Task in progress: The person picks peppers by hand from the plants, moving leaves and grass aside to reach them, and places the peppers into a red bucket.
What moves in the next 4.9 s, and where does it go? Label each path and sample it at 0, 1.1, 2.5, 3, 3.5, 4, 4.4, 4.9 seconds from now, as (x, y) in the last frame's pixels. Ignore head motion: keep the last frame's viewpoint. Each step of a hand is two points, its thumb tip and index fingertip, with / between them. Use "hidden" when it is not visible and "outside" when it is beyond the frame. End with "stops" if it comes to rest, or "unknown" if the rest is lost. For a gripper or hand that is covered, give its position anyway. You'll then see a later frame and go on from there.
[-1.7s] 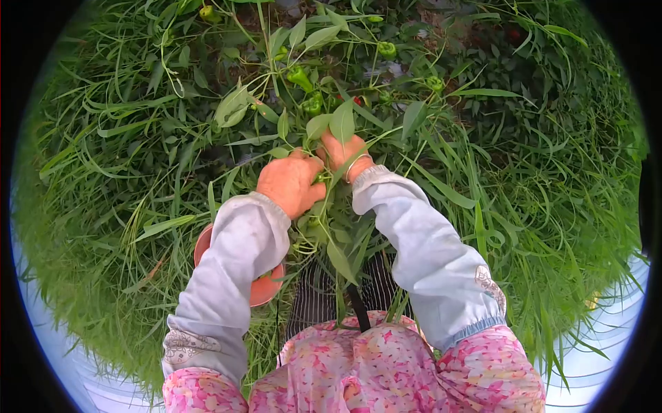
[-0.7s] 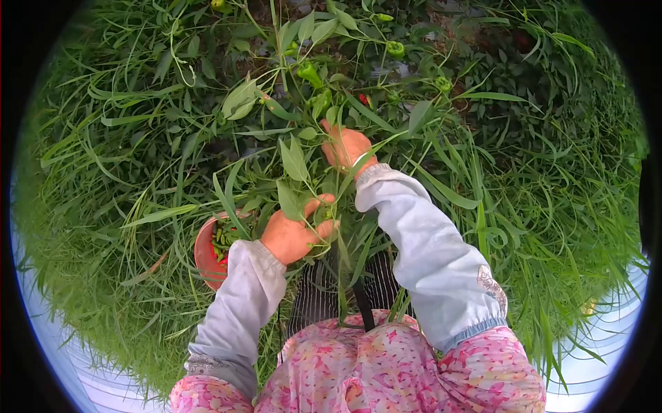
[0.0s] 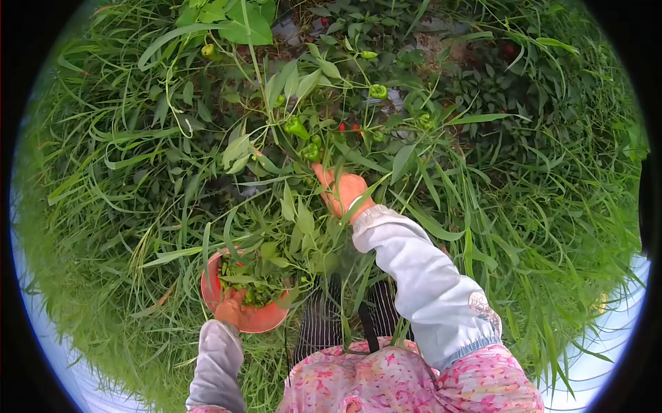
red bucket: (246, 289) (269, 306) stops
handful of green peppers: (304, 139) hidden hidden hidden hidden (294, 122) (284, 103) (270, 141)
leafy pepper plant: (305, 181) (312, 171) (323, 147) (332, 132) (320, 122) (320, 130) (312, 153) (306, 156)
left hand: (252, 305)/(247, 290) (319, 168)/(319, 161) (339, 162)/(336, 160) (336, 143)/(336, 137) (330, 157)/(327, 150) (300, 132)/(307, 106) (286, 118)/(291, 82) (283, 153)/(275, 133)
right hand: (328, 187)/(321, 167) (323, 192)/(324, 185) (338, 178)/(321, 170) (350, 179)/(345, 165) (321, 116)/(321, 118) (321, 124)/(321, 123) (320, 136)/(310, 133) (313, 160)/(318, 148)

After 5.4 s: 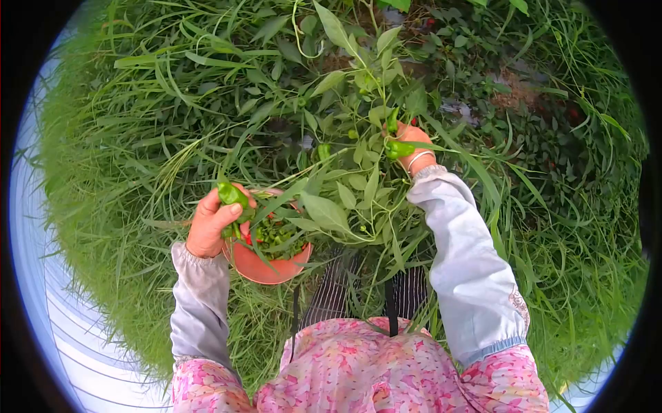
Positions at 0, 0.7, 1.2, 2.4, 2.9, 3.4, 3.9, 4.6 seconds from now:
leafy pepper plant: (362, 160) (363, 118) (376, 135) (372, 144) (362, 150) (366, 153) (368, 153) (368, 158)
left hand: (243, 207)/(248, 195) (381, 209)/(392, 198) (388, 184)/(397, 167) (370, 170)/(377, 156) (388, 188)/(389, 184) (399, 195)/(400, 190) (401, 201)/(403, 195) (396, 202)/(398, 196)
right hand: (383, 139)/(390, 127) (387, 144)/(389, 135) (384, 155)/(384, 143) (388, 158)/(386, 142) (414, 152)/(416, 136) (415, 129)/(412, 131) (408, 131)/(403, 136) (421, 137)/(418, 137)

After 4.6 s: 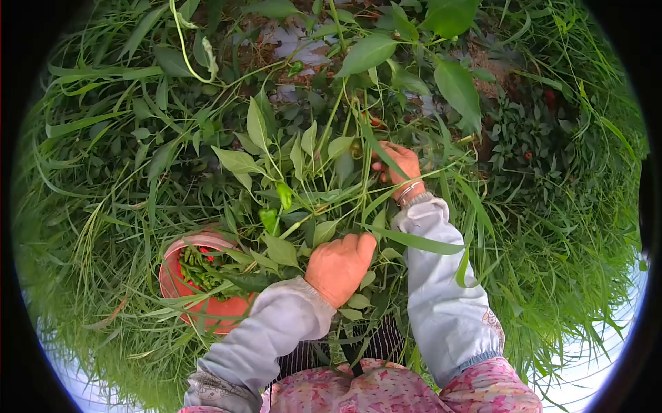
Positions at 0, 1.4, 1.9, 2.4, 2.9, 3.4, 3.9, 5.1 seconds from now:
red bucket: (210, 281) (210, 281) (210, 281) (210, 281) (210, 281) (210, 281) (210, 281) (204, 303)
small green pepper: (269, 220) (295, 239) (292, 314) hidden hidden hidden hidden hidden
leafy pepper plant: (310, 191) (328, 220) (347, 225) (335, 216) (311, 243) hidden hidden hidden
left hand: (358, 254)/(360, 248) (318, 245)/(311, 239) (307, 321)/(307, 311) (222, 296)/(209, 283) (289, 348)/(274, 320) (234, 393)/(217, 375) unknown
right hand: (380, 147)/(376, 146) (339, 196)/(335, 180) (357, 204)/(353, 196) (347, 202)/(343, 193) (312, 234)/(302, 213) (197, 412)/(182, 383) outside/(165, 412) (249, 361)/(228, 330)

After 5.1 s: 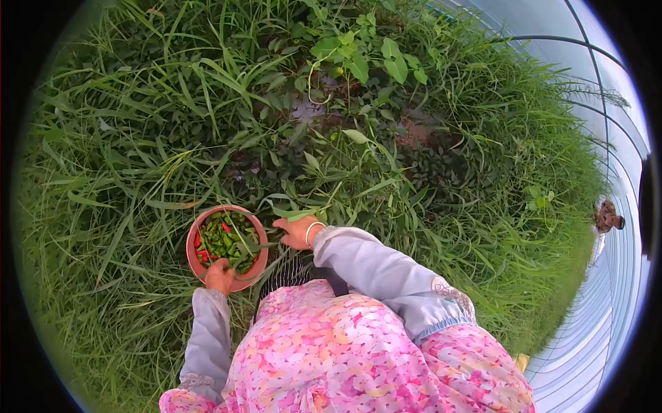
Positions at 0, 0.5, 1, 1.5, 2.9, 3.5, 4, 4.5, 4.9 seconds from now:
red bucket: (228, 247) (229, 246) (228, 243) (232, 246) (239, 233) stops
leafy pepper plant: (326, 181) (326, 181) (326, 181) (326, 181) (358, 154) (320, 169) (333, 165) (347, 150) (347, 154)
left hand: (232, 271)/(225, 260) (268, 262)/(266, 254) (260, 251)/(258, 241) (257, 249)/(258, 242) (355, 204)/(351, 200) (313, 219)/(317, 213) (329, 221)/(330, 216) (382, 180)/(381, 177) (374, 146)/(378, 147)
right hand: (282, 241)/(272, 224) (393, 247)/(394, 244) (352, 243)/(354, 238) (325, 243)/(325, 234) (418, 188)/(407, 177) (367, 193)/(364, 188) (349, 176)/(346, 170) (355, 169)/(350, 165) (362, 162)/(357, 156)

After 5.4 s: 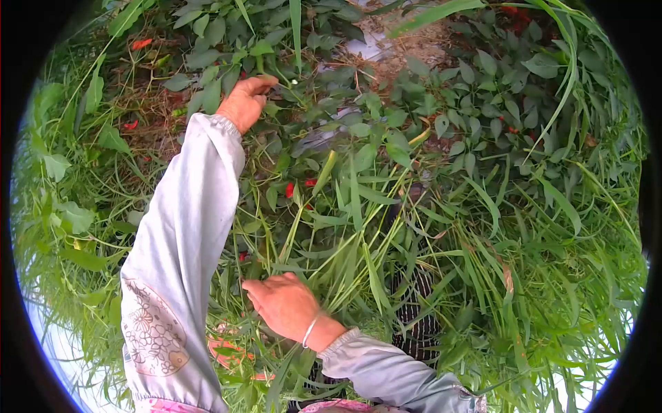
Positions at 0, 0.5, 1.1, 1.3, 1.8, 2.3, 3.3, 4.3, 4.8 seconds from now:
dark-leaved pepper plant: (491, 108) (491, 108) (491, 108) (491, 108) (491, 108) (491, 108) (503, 106) (549, 143) (546, 143)
left hand: (261, 102)/(278, 84) (282, 196)/(285, 192) (282, 153)/(292, 139) (308, 162)/(307, 153) (290, 188)/(288, 187) (336, 167)/(337, 161) (396, 196)/(394, 191) (516, 177)/(523, 139) (538, 178)/(528, 154)
right hand: (256, 298)/(252, 287) (265, 310)/(253, 291) (263, 309)/(261, 301) (264, 312)/(262, 304) (260, 311)/(257, 304) (400, 174)/(392, 164) (486, 139)/(484, 123) (546, 150)/(536, 143) (538, 151)/(532, 142)

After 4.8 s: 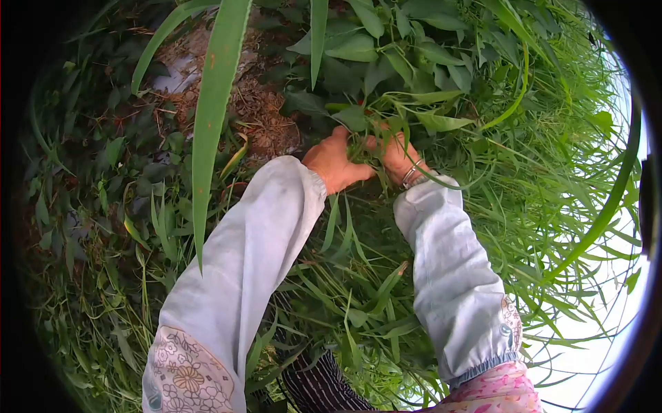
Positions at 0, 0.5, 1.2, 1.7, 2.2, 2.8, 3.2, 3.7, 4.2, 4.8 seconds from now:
dark-leaved pepper plant: (378, 124) (349, 145) (339, 154) (337, 170) (322, 175) (326, 182) (331, 166) (363, 161) (372, 171) (353, 162)
handful of green peppers: hidden hidden hidden (321, 158) (317, 164) (312, 180) (263, 246) (442, 203) (417, 226) (405, 208)
handful of green peppers: (357, 153) (342, 157) (316, 166) hidden hidden hidden hidden (336, 184) hidden hidden
left hand: (369, 169)/(355, 142) (343, 163)/(334, 143) (331, 184)/(324, 135) (339, 219)/(356, 183) (344, 218)/(344, 205) (339, 236)/(341, 218) (276, 228)/(272, 209) (349, 198)/(333, 134) (328, 224)/(339, 196) (335, 214)/(347, 198)
right hand: (370, 135)/(360, 127) (348, 157)/(338, 137) (348, 172)/(342, 158) (372, 198)/(360, 178) (321, 182)/(329, 154) (317, 193)/(315, 169) (275, 243)/(261, 220) (454, 202)/(450, 186) (419, 216)/(413, 203) (363, 162)/(379, 146)

